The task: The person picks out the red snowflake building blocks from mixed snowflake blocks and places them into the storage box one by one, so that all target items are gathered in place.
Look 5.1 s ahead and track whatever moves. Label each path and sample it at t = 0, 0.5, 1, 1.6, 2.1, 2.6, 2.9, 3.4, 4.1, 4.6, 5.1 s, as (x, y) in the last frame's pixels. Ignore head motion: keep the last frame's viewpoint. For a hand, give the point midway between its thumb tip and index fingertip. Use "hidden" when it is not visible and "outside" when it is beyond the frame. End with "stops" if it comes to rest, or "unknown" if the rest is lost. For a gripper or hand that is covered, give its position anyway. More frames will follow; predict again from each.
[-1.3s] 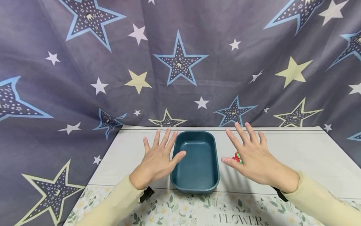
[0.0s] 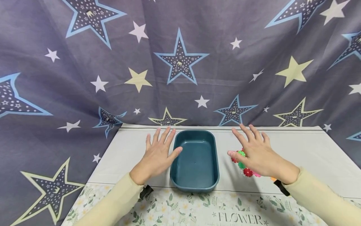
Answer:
red snowflake block: hidden hidden (258, 151) (238, 152) (209, 164) (190, 178) (187, 180) stops
left hand: (175, 138) (171, 147) (172, 149) stops
right hand: (227, 139) (241, 150) (250, 157) (234, 152) (204, 163) (187, 174) (184, 175) (184, 172) (240, 160) (249, 162) (243, 161)

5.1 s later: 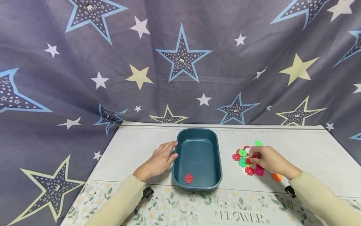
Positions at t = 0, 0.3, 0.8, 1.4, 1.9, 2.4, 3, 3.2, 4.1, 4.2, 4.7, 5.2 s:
red snowflake block: (249, 161) (232, 157) (194, 167) (188, 169) stops
red snowflake block: hidden hidden hidden hidden hidden hidden hidden (259, 163) (240, 153) (235, 154) (199, 157) (191, 162)
right hand: (245, 160) (228, 156) (190, 164) (185, 166) (189, 158) (231, 156) (254, 165) (255, 164) (237, 151) (231, 151) (196, 154) (186, 159)

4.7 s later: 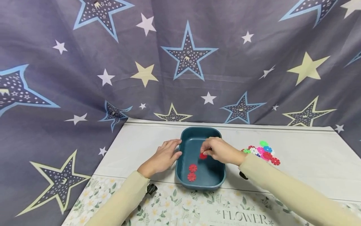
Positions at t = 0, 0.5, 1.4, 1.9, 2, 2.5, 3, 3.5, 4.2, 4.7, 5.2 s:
red snowflake block: (203, 156) (194, 160) (193, 160) stops
red snowflake block: hidden hidden hidden hidden hidden hidden hidden (249, 152) (213, 149) (194, 149) (193, 149)
right hand: (200, 153) (189, 157) (192, 178) (193, 170) (193, 168) (227, 144) (237, 153) (242, 150) (210, 149) (191, 148) (191, 146)

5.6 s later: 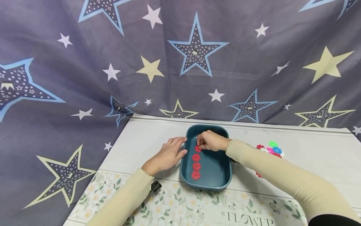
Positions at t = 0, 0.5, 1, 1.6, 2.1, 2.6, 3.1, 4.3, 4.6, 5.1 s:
red snowflake block: hidden hidden hidden (261, 171) (263, 171) (246, 152) (217, 139) (200, 143) stops
right hand: (195, 147) (203, 131) (243, 155) (253, 173) (256, 172) (244, 152) (212, 139) (197, 140) (199, 136) (242, 141)

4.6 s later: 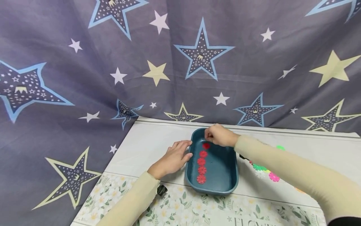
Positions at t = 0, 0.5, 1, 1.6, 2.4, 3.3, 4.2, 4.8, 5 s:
red snowflake block: (266, 155) (266, 155) (266, 154) (269, 155) (246, 150) (221, 181) stops
right hand: (204, 139) (247, 145) (259, 153) (261, 157) (242, 148) (215, 175) (241, 165) (274, 154) (266, 154)

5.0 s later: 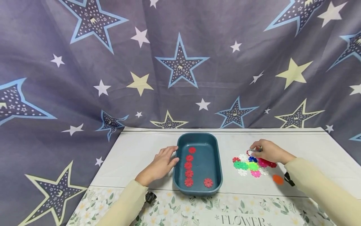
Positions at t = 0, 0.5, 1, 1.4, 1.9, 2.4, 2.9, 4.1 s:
red snowflake block: (249, 153) (251, 151) (241, 148) (212, 160) (205, 169) (207, 172) stops
right hand: (247, 152) (246, 152) (237, 147) (208, 159) (201, 165) (202, 164) (246, 152) (254, 159)

